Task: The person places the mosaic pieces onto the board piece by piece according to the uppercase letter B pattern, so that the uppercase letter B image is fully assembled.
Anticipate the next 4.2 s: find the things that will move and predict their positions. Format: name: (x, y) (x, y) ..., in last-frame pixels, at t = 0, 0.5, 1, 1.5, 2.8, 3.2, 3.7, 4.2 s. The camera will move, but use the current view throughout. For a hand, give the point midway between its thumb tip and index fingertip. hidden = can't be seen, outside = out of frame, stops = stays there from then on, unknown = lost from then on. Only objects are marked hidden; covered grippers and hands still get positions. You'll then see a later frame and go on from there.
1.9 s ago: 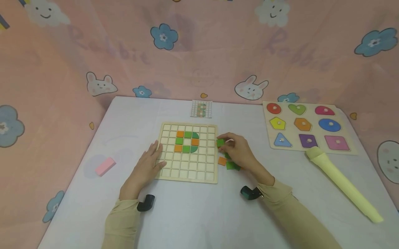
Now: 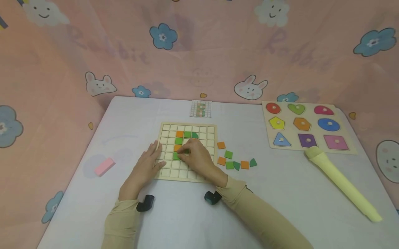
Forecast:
orange square tile: (221, 145) (221, 145) (221, 145) (221, 145) (199, 148) (190, 155) (185, 157) (185, 157)
right hand: (183, 155) (185, 155) (206, 148) (227, 146) (206, 150) (196, 156) (191, 156) (196, 156)

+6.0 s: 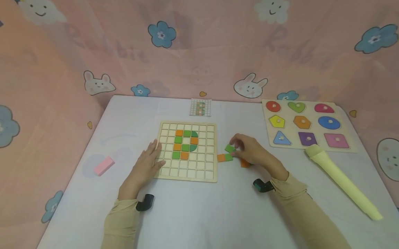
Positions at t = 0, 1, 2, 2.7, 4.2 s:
dark green quarter-circle tile: (238, 150) (234, 145) (197, 156) (190, 157) (192, 156)
right hand: (236, 149) (236, 147) (204, 154) (198, 155) (199, 156)

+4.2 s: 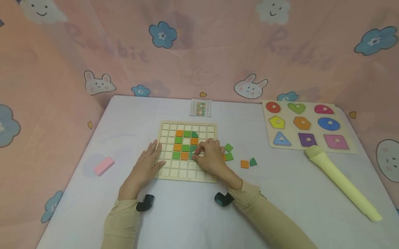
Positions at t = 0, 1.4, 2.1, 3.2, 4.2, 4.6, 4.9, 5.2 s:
light green square tile: (229, 147) (229, 147) (229, 149) (215, 150) (199, 164) (196, 166) (193, 165) (192, 164)
right hand: (199, 157) (234, 148) (236, 149) (222, 151) (205, 165) (203, 167) (201, 165) (199, 165)

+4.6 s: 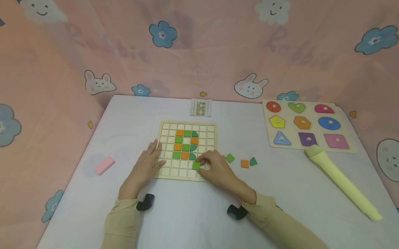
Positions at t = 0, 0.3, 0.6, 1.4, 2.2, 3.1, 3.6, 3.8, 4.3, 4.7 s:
orange square tile: (223, 157) (223, 157) (223, 157) (223, 157) (222, 155) (186, 165) (182, 166) (180, 168) (175, 164) (175, 163)
right hand: (203, 166) (201, 165) (199, 164) (217, 161) (228, 155) (193, 167) (188, 168) (186, 168) (183, 164) (183, 164)

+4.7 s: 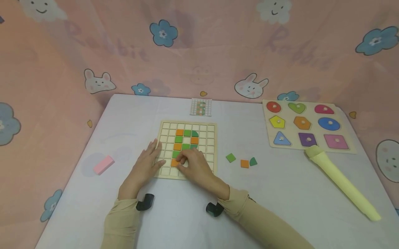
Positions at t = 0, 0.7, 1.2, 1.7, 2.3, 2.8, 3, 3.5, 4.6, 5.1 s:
light green square tile: (230, 158) (230, 158) (230, 158) (231, 156) (221, 149) (201, 157) (194, 161) (188, 164) (174, 171) (174, 171)
right hand: (183, 164) (210, 161) (229, 158) (234, 157) (222, 152) (203, 159) (196, 162) (191, 167) (182, 171) (195, 167)

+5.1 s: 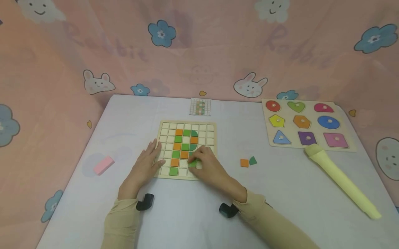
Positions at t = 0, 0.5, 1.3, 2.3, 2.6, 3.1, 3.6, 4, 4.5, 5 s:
orange square tile: (244, 163) (245, 162) (245, 161) (206, 158) (198, 162) (186, 168) (182, 171) stops
right hand: (195, 167) (222, 160) (246, 160) (210, 159) (200, 164) (191, 169) (189, 171) (196, 167) (216, 162) (233, 161)

